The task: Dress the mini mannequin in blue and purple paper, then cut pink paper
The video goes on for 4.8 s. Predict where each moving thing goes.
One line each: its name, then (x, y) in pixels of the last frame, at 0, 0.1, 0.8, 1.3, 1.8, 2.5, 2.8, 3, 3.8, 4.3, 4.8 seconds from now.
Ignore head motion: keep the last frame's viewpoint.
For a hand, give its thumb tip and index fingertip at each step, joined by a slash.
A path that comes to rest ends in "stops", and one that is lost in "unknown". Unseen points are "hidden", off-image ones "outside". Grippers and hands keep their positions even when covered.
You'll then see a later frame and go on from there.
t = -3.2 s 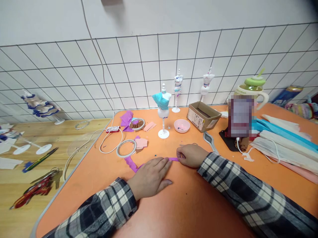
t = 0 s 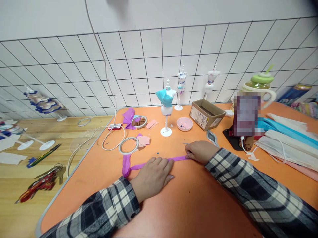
long purple paper strip: (169, 160) (169, 160) (142, 165) (143, 164) (147, 162) (148, 162) (148, 162) (146, 163) (143, 164) (145, 164) (138, 164)
left hand: (173, 177)/(172, 165) (173, 177)/(173, 163) (173, 178)/(173, 164) (177, 175)/(175, 165) (177, 175)/(179, 162) (179, 176)/(181, 161) (180, 172)/(179, 165) (178, 175)/(176, 167) (178, 175)/(178, 164) (178, 177)/(178, 165) (172, 174)/(177, 168)
right hand: (187, 157)/(190, 156) (186, 156)/(190, 156) (193, 158)/(193, 156) (197, 160)/(196, 156) (198, 159)/(200, 158) (199, 158)/(204, 159) (198, 157)/(206, 159) (198, 156)/(204, 158) (188, 173)/(181, 161) (190, 165)/(185, 157) (192, 165)/(188, 158)

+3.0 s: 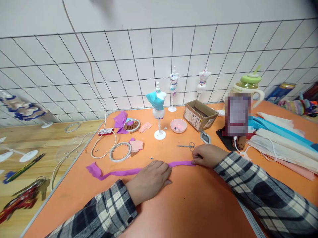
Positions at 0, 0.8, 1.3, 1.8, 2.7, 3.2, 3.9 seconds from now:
long purple paper strip: (139, 171) (136, 172) (138, 172) (130, 173) (137, 168) (135, 169) (135, 169)
left hand: (173, 182)/(171, 173) (172, 182)/(173, 170) (173, 183)/(173, 170) (166, 181)/(172, 174) (175, 190)/(177, 174) (175, 187)/(177, 172) (180, 199)/(176, 171)
right hand: (193, 159)/(199, 160) (183, 178)/(176, 165) (185, 170)/(179, 161) (186, 169)/(183, 163) (183, 167)/(187, 170) (180, 166)/(187, 168) (182, 181)/(174, 168)

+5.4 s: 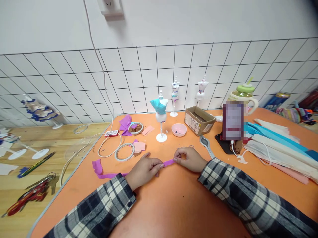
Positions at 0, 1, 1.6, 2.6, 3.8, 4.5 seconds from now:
long purple paper strip: (167, 163) (165, 169) (165, 164) (166, 166) (170, 162) (159, 154)
left hand: (163, 164)/(160, 173) (161, 171)/(160, 176) (158, 167)/(153, 176) (158, 171)/(157, 175) (155, 168)/(152, 173) (155, 154)/(157, 159)
right hand: (174, 159)/(175, 161) (168, 168)/(167, 170) (182, 155)/(184, 160) (174, 161)/(175, 164) (165, 162)/(165, 164) (161, 154)/(157, 152)

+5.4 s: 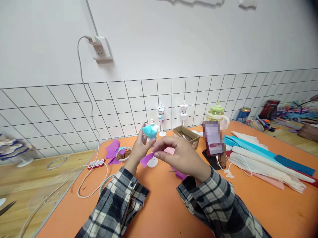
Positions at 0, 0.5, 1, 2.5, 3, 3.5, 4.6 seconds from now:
long purple paper strip: (176, 173) (171, 167) (171, 161) (155, 148) (155, 146) (157, 145) (161, 172)
mini mannequin with blue paper top: (152, 141) (156, 156) (155, 157) (149, 159) (149, 159) (144, 159) (163, 200)
left hand: (157, 139)/(152, 127) (155, 143)/(159, 143) (147, 145)/(160, 140) (147, 142)/(156, 147) (151, 141)/(155, 150) (143, 136)/(152, 144) (176, 209)/(168, 204)
right hand: (155, 154)/(154, 154) (160, 148)/(165, 143) (164, 139)/(176, 141) (155, 150)/(163, 148) (155, 148)/(163, 145) (159, 150)/(158, 146) (163, 168)/(151, 165)

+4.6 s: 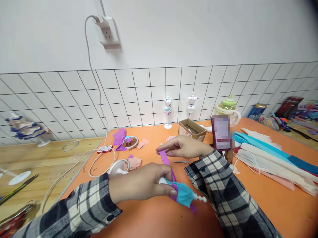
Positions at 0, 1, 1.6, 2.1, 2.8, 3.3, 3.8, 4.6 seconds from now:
long purple paper strip: (165, 160) (180, 160) (159, 160) (159, 160) (162, 164) (167, 166) (162, 145) (164, 146)
mini mannequin with blue paper top: (166, 185) (126, 139) (138, 143) (138, 143) (143, 146) (143, 151) (142, 151) (144, 161)
left hand: (180, 195)/(171, 190) (140, 136)/(135, 136) (149, 141)/(145, 140) (148, 138)/(142, 138) (153, 144)/(151, 140) (150, 138)/(150, 144) (148, 137)/(152, 145) (147, 145)/(154, 150)
right hand: (168, 156)/(156, 152) (239, 179)/(206, 163) (154, 144)/(157, 152) (153, 144)/(156, 151) (155, 145)/(158, 151) (151, 147)/(153, 152) (165, 146)/(164, 149) (168, 142)/(168, 144)

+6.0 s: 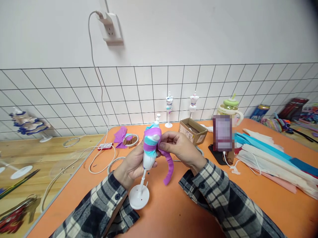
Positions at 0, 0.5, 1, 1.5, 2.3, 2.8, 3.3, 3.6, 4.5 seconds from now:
long purple paper strip: (160, 145) (155, 150) (157, 151) (156, 146) (152, 136) (155, 140) (154, 141) (152, 149) (157, 138)
mini mannequin with blue paper top: (149, 159) (148, 165) (145, 161) (151, 153) (147, 148) (149, 155) (145, 158) (144, 164) (154, 153)
right hand: (159, 146)/(158, 143) (152, 152)/(150, 141) (154, 147)/(154, 140) (157, 140)/(159, 134) (157, 142)/(159, 142) (160, 142)/(160, 142) (156, 144)/(159, 144) (156, 150)/(158, 137) (155, 148)/(154, 142)

